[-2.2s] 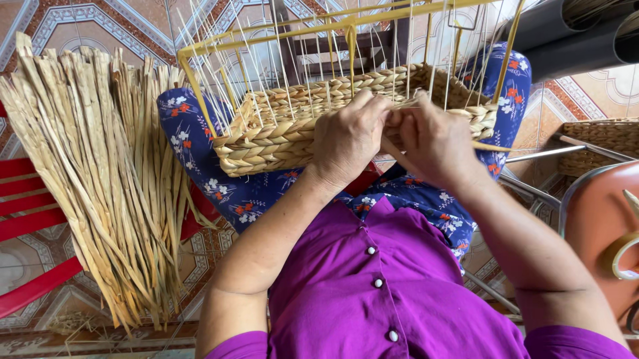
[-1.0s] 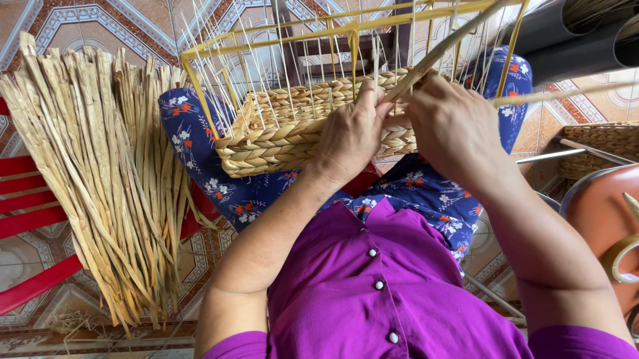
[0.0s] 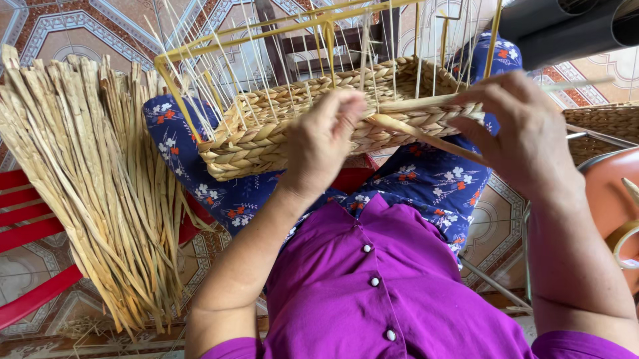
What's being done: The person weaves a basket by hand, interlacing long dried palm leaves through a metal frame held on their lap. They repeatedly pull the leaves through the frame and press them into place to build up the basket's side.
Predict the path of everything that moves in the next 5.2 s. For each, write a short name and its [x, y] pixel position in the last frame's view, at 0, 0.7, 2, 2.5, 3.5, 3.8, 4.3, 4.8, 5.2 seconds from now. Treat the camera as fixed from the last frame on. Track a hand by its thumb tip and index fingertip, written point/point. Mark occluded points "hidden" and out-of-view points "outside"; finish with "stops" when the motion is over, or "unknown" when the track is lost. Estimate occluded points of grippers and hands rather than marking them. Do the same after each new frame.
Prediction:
dried palm leaf strand, pale: [434, 102] [548, 148] [476, 56] [466, 93] [528, 148] [550, 167] [469, 127] [462, 121] [498, 58]
dried palm leaf strand, orange-tan: [429, 140] [502, 83] [568, 186] [462, 142] [457, 54] [489, 96] [457, 103] [483, 100] [560, 139]
left hand: [359, 101]/[360, 88] [383, 102]/[379, 95] [412, 101]/[404, 96] [415, 102]/[419, 104] [419, 102]/[411, 96] [422, 100]/[416, 94] [425, 102]/[431, 96] [433, 112]/[431, 78] [431, 100]/[428, 95]
right hand: [450, 130]/[456, 111] [407, 90]/[407, 87] [431, 99]/[430, 83] [464, 107]/[482, 89] [444, 93]/[445, 90] [440, 96]/[435, 82] [479, 109]/[485, 95] [478, 132]/[490, 120] [460, 93]/[466, 85]

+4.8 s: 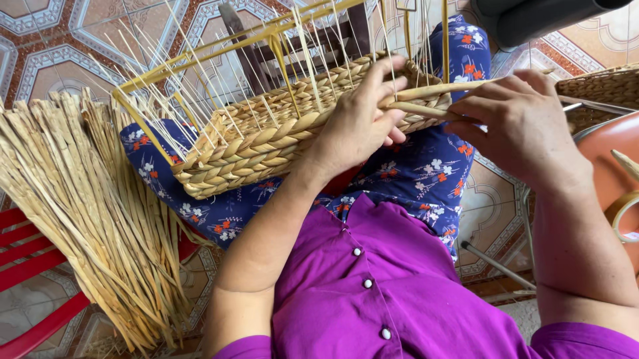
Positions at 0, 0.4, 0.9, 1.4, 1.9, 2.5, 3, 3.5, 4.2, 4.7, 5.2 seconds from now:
woven basket with yellow metal frame: [302, 110] [303, 113] [298, 113] [303, 112] [299, 116] [297, 112] [299, 112] [302, 115] [303, 114] [299, 112] [389, 27]
dried palm leaf strand, pale: [431, 112] [457, 44] [443, 88] [449, 92] [436, 107] [453, 119] [447, 110] [428, 40] [491, 71] hidden hidden
dried palm leaf strand, orange-tan: [449, 88] [533, 118] [453, 115] [460, 112] [456, 43] [455, 78] [475, 79] [470, 96] [462, 118] hidden hidden
left hand: [401, 107]/[395, 73] [399, 95]/[395, 89] [413, 90]/[414, 83] [408, 98]/[402, 65] [426, 86]/[419, 85] [424, 85]/[427, 85] [413, 85]/[412, 59] [437, 94]/[424, 95] [417, 83]/[415, 72] [446, 73]/[438, 60] unknown
right hand: [449, 121]/[459, 107] [426, 83]/[430, 75] [459, 90]/[470, 74] [473, 141]/[483, 111] [452, 86]/[445, 84] [458, 92]/[475, 72] [475, 119]/[484, 104] [443, 71]/[435, 60] [491, 62]/[476, 54] [453, 72]/[452, 61] [527, 21]/[488, 1]

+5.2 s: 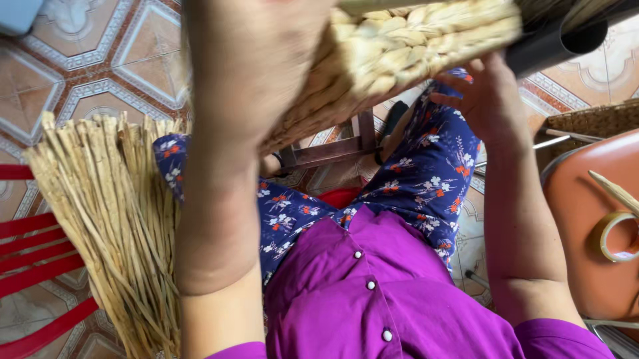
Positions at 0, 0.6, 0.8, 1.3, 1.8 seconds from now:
woven basket with yellow metal frame: [379, 50] [322, 138] [321, 143] [313, 159] [333, 147]
dried palm leaf strand, pale: hidden [264, 171] [271, 181] [226, 176] hidden
dried palm leaf strand, orange-tan: hidden [267, 211] [277, 215] [259, 239] [274, 216]
right hand: [493, 44]/[462, 31] [422, 179]/[430, 125] [406, 187]/[406, 179] [244, 212]/[240, 210] [292, 187]/[295, 178]

